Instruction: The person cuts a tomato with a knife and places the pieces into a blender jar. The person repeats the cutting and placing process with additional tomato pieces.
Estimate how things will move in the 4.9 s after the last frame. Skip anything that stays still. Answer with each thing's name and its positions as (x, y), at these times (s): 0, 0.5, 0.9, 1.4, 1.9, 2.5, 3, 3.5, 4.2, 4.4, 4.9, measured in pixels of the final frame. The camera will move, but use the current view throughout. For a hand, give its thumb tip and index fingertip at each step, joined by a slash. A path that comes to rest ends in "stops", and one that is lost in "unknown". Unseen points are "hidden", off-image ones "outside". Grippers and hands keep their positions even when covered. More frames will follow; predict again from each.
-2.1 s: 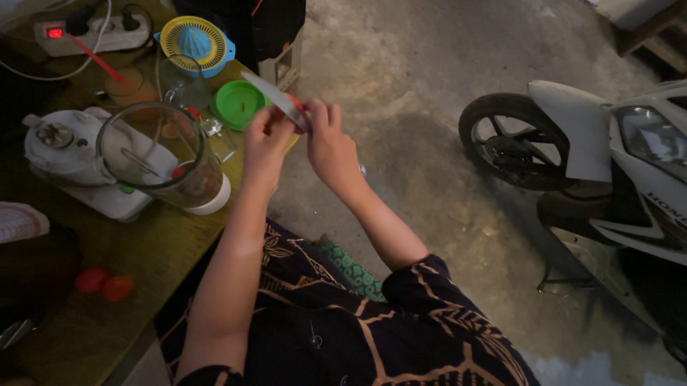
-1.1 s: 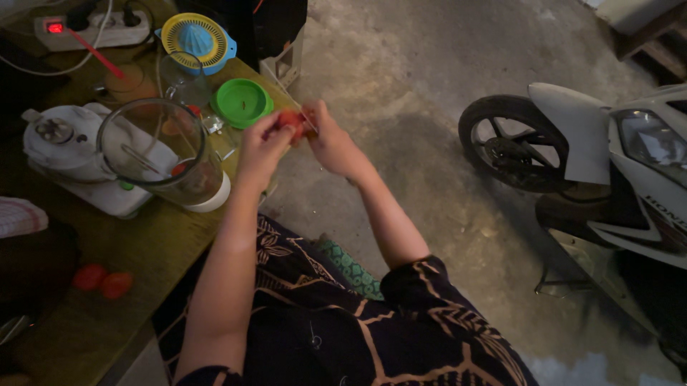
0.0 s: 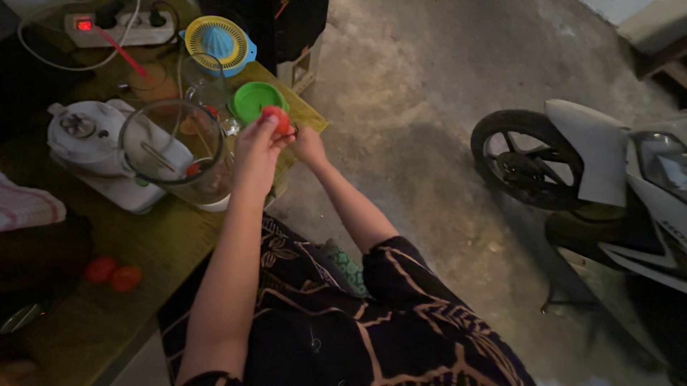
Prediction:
kitchen knife: (297, 105) (275, 100) (305, 107) (299, 141) (298, 136) (294, 130) (297, 130) (293, 121) (308, 123) (302, 109) (252, 104)
red tomato: (275, 120) (284, 118) (283, 122) (287, 121) (287, 119) (290, 122) (291, 120) (296, 131) (296, 132) (284, 128) (266, 124)
left hand: (271, 119)/(279, 115) (276, 115)/(284, 109) (278, 116)/(283, 109) (277, 114)/(284, 110) (275, 114)/(283, 112) (283, 117)/(290, 112) (285, 119)/(294, 117) (292, 119)/(299, 120) (291, 124)/(300, 120) (275, 119)/(285, 112) (255, 116)/(266, 108)
right hand: (288, 135)/(290, 128) (283, 136)/(285, 127) (308, 116)/(313, 100) (314, 145)/(303, 115) (317, 144)/(304, 112) (315, 139)/(304, 114) (318, 138)/(306, 111) (310, 129)/(308, 116) (312, 131)/(314, 111) (302, 122)/(303, 116) (285, 141)/(282, 135)

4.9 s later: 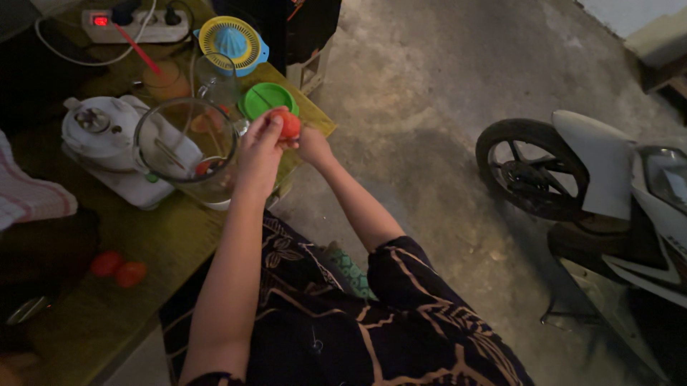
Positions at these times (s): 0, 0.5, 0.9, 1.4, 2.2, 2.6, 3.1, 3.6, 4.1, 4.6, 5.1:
kitchen knife: (266, 104) (283, 107) (297, 110) (316, 113) (275, 86) (277, 91) (261, 91) (228, 124) (226, 122) stops
red tomato: (286, 125) (286, 128) (285, 127) (286, 124) (225, 109) (224, 113) (218, 117) (207, 106) (209, 104) (210, 104) (216, 108)
left hand: (276, 117)/(287, 109) (277, 119)/(287, 111) (277, 119)/(286, 112) (280, 118)/(284, 105) (230, 120)/(212, 87) (235, 126)/(221, 107) (224, 118)/(226, 109) (208, 110)/(212, 109) (204, 109)/(218, 104) (201, 109)/(213, 100) (206, 108)/(221, 103)
right hand: (297, 142)/(295, 136) (294, 144)/(297, 134) (294, 138)/(297, 128) (305, 119)/(306, 116) (248, 100)/(239, 102) (237, 117)/(234, 89) (241, 130)/(242, 97) (255, 143)/(236, 96) (254, 141)/(229, 92) (251, 140)/(230, 93) (254, 137)/(218, 88)

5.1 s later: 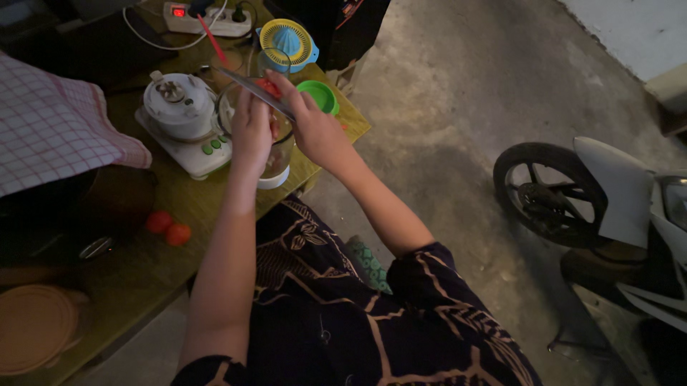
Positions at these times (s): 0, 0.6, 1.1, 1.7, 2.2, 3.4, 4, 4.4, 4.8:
kitchen knife: (274, 102) (269, 93) (267, 97) (263, 85) (279, 77) (268, 103) (280, 91) (275, 103) (273, 105)
red tomato: (267, 91) (271, 96) (264, 102) (271, 107) (259, 100) (258, 88) stops
left hand: (260, 89)/(272, 87) (258, 94)/(271, 94) (252, 90)/(259, 97) (263, 96)/(268, 108) (250, 92)/(262, 96) (252, 86)/(264, 97) stops
right hand: (298, 120)/(276, 70) (283, 107)/(276, 73) (288, 112)/(272, 75) (284, 106)/(276, 73) (279, 92)/(284, 71) (281, 121)/(274, 75) (287, 113)/(287, 77) (293, 121)/(285, 83) (295, 121)/(281, 80)

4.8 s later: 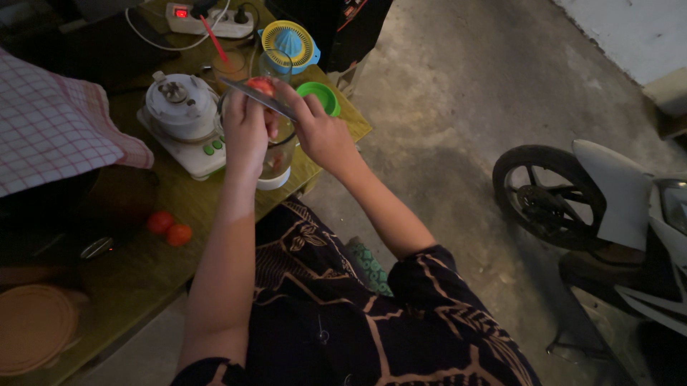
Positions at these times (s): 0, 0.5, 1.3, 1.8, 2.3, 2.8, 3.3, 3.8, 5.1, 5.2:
kitchen knife: (275, 105) (275, 97) (277, 88) (342, 78) (342, 112) (338, 107) (321, 87) (289, 105) stops
red tomato: (260, 89) (270, 88) (278, 103) (272, 99) (266, 101) (268, 95) (280, 92) (276, 93) (282, 99) (283, 99)
left hand: (257, 88)/(269, 93) (267, 89)/(276, 89) (278, 96)/(285, 101) (267, 98)/(275, 97) (260, 100)/(270, 103) (264, 96)/(271, 96) (270, 89)/(282, 95) (265, 89)/(277, 95) (270, 100)/(284, 102) (270, 100)/(284, 103)
right hand: (296, 121)/(283, 80) (303, 118)/(290, 79) (303, 111)/(297, 87) (336, 88)/(333, 81) (341, 128)/(343, 123) (335, 126)/(338, 121) (320, 103)/(322, 76) (295, 123)/(297, 77) (301, 129)/(297, 88) (302, 129)/(299, 90)

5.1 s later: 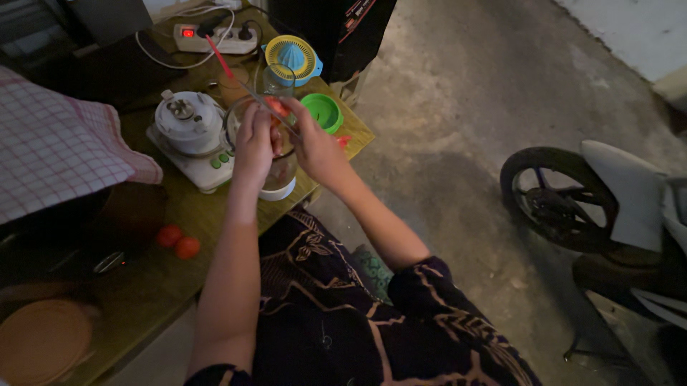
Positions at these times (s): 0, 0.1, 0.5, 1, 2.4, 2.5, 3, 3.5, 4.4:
kitchen knife: (281, 119) (282, 120) (279, 116) (282, 108) (284, 110) (288, 110) (282, 112) (271, 112) (259, 106)
left hand: (264, 111)/(278, 112) (264, 111)/(278, 113) (266, 112)/(280, 117) (286, 121)/(277, 105) (283, 118)/(282, 104) (285, 117)/(279, 109) (279, 117)/(270, 97) (272, 115)/(269, 101) (278, 123)/(279, 108)
right hand: (295, 138)/(289, 98) (296, 137)/(291, 100) (289, 134)/(288, 99) (292, 126)/(293, 97) (290, 131)/(287, 96) (293, 132)/(289, 93) (294, 127)/(290, 93) (292, 130)/(272, 85) (283, 124)/(275, 96)

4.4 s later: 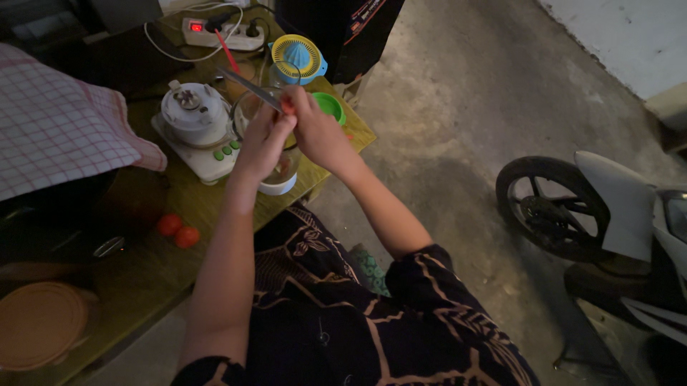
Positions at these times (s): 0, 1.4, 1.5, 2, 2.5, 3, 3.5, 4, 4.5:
kitchen knife: (272, 101) (270, 79) (279, 75) (288, 87) (294, 91) (285, 105) (290, 109) (286, 109) (279, 104)
red tomato: (286, 107) (279, 107) (266, 103) (260, 106) (258, 103) (278, 111) (281, 103) stops
left hand: (290, 118)/(290, 104) (284, 115)/(278, 112) (277, 108)/(263, 98) (275, 110)/(263, 104) (273, 108)/(267, 101) (289, 118)/(287, 113) (289, 114)/(286, 108) (285, 113)/(286, 106) (283, 113)/(279, 105)
right hand: (293, 120)/(287, 93) (288, 103)/(288, 83) (286, 108)/(287, 85) (278, 111)/(287, 94) (288, 106)/(294, 90) (293, 119)/(282, 85) (294, 123)/(285, 83) (296, 123)/(286, 88) (288, 114)/(286, 90)

